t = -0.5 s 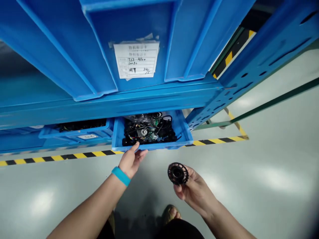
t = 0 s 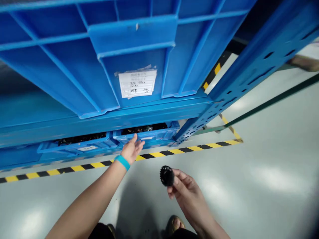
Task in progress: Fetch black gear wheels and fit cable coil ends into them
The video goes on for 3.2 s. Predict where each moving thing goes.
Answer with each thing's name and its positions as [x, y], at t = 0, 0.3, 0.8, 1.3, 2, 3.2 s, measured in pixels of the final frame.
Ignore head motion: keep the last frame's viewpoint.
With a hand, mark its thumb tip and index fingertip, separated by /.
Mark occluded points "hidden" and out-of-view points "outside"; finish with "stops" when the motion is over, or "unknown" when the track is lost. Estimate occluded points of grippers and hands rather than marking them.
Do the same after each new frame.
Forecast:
black gear wheel: [167, 176] [188, 196] hidden hidden hidden hidden
left hand: [137, 133]/[141, 139] [180, 212]/[177, 176] unknown
right hand: [171, 177]/[166, 176] [199, 212]/[197, 189] unknown

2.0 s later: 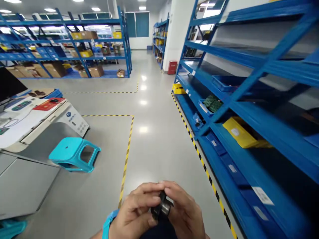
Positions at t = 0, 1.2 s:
black gear wheel: [162, 206] [106, 66]
left hand: [154, 221]/[155, 201] [104, 67]/[104, 64]
right hand: [169, 205]/[166, 191] [108, 69]/[106, 65]

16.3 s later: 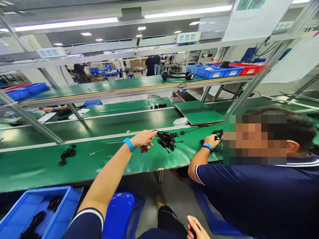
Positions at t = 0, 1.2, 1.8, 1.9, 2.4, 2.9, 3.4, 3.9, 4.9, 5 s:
bunch of black cables with red coil ends: [164, 140] [164, 140] [164, 140] [164, 140] [136, 142] [135, 140] [136, 142] [127, 139] [128, 143] [128, 143]
left hand: [157, 133]/[154, 142] [112, 154]/[113, 148] [102, 152]/[104, 150] [104, 150]/[106, 147] [117, 143]/[119, 143] [116, 146]/[118, 146] [117, 151]/[119, 149] [116, 144]/[117, 144] [88, 149]/[88, 147] [79, 151]/[77, 148]

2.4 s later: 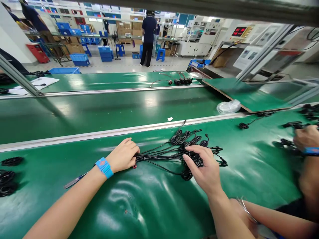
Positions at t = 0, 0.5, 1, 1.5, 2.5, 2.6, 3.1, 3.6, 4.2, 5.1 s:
black gear wheel: hidden [112, 153] [112, 153] [112, 153] [112, 153] [112, 153] [100, 184] [101, 211] [101, 208] [101, 211]
black gear wheel: hidden hidden hidden hidden hidden hidden [75, 206] [87, 222] [90, 217] [87, 221]
bunch of black cables with red coil ends: [187, 151] [189, 152] [186, 154] [185, 154] [165, 156] stops
left hand: [134, 156]/[139, 154] [137, 167]/[141, 167] [140, 177]/[143, 172] [140, 163]/[144, 164] [41, 188]/[44, 177] [5, 196]/outside [56, 217]/[59, 194] outside/[76, 201] [78, 221]/[73, 205] [78, 224]/[66, 214]
right hand: [186, 155]/[187, 150] [184, 166]/[186, 156] [198, 168]/[193, 149] [196, 167]/[192, 149] [138, 163]/[136, 152] [117, 161]/[118, 151] [94, 193]/[86, 178] [94, 221]/[85, 200] [93, 216]/[88, 195] [92, 217]/[87, 197]

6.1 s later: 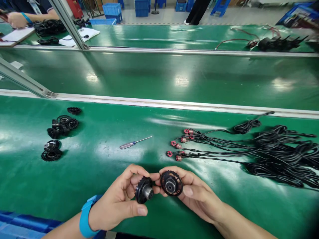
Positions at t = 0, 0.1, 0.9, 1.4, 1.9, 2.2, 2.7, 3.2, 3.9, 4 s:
black gear wheel: [171, 183] [171, 183] [166, 176] [143, 147] stops
black gear wheel: [144, 191] [144, 190] [142, 176] [132, 172] stops
small screwdriver: [136, 142] [136, 142] [136, 142] [136, 142] [128, 143] [186, 148] [318, 134] [287, 110] [290, 179] [302, 184]
pile of black gear wheels: [63, 126] [63, 126] [63, 126] [63, 126] [88, 125] [118, 127] [143, 125] [149, 125] stops
black cable with red coil end: hidden hidden hidden hidden hidden hidden [250, 163] [250, 163] [250, 171] [249, 169]
left hand: [148, 212]/[149, 178] [148, 212]/[149, 178] [144, 192]/[143, 167] [58, 143]/[54, 120] [93, 122]/[98, 115] [116, 113]/[121, 102] [167, 121]/[160, 118] [220, 119]/[211, 122] [193, 175]/[190, 174] [199, 183]/[198, 181]
right hand: [184, 190]/[162, 173] [184, 190]/[162, 173] [169, 183]/[161, 166] unknown

